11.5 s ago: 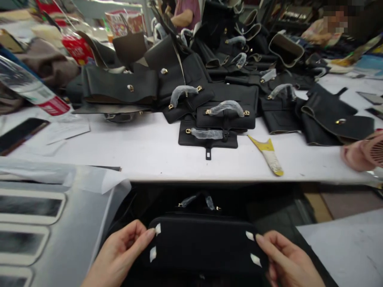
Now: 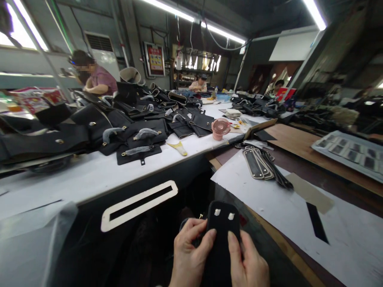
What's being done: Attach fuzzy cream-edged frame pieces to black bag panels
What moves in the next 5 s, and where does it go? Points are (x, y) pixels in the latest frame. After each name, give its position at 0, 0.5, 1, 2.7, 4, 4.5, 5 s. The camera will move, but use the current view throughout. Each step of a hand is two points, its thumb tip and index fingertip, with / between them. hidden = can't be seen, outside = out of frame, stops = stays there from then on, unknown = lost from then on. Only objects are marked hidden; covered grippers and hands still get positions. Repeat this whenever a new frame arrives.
black bag with white-wrapped studs on its base panel: (221, 243) (222, 244) (222, 242) (220, 227) hidden hidden (217, 250)
left hand: (214, 231)/(215, 224) (209, 227)/(213, 218) (230, 243)/(219, 205) unknown

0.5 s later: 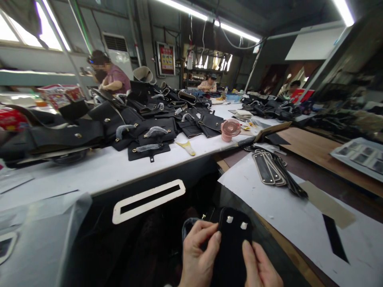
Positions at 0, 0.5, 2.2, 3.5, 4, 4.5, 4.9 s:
black bag with white-wrapped studs on its base panel: (232, 249) (232, 247) (231, 231) hidden hidden (228, 254) (225, 254)
left hand: (219, 230)/(222, 221) (242, 249)/(229, 208) unknown

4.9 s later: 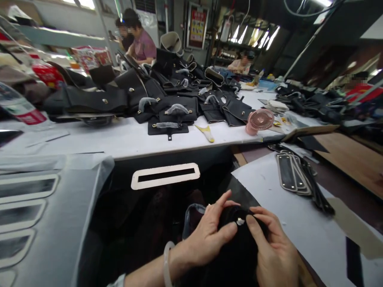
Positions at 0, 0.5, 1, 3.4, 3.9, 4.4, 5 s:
black bag with white-wrapped studs on its base panel: (238, 251) (233, 247) (233, 245) (234, 209) (232, 225) (228, 244) (211, 219)
left hand: (235, 224)/(233, 195) (238, 236)/(233, 202) (237, 233)/(234, 202) (232, 178)/(225, 179) unknown
right hand: (250, 218)/(250, 219) (244, 213)/(248, 216) (242, 208)/(247, 212) unknown

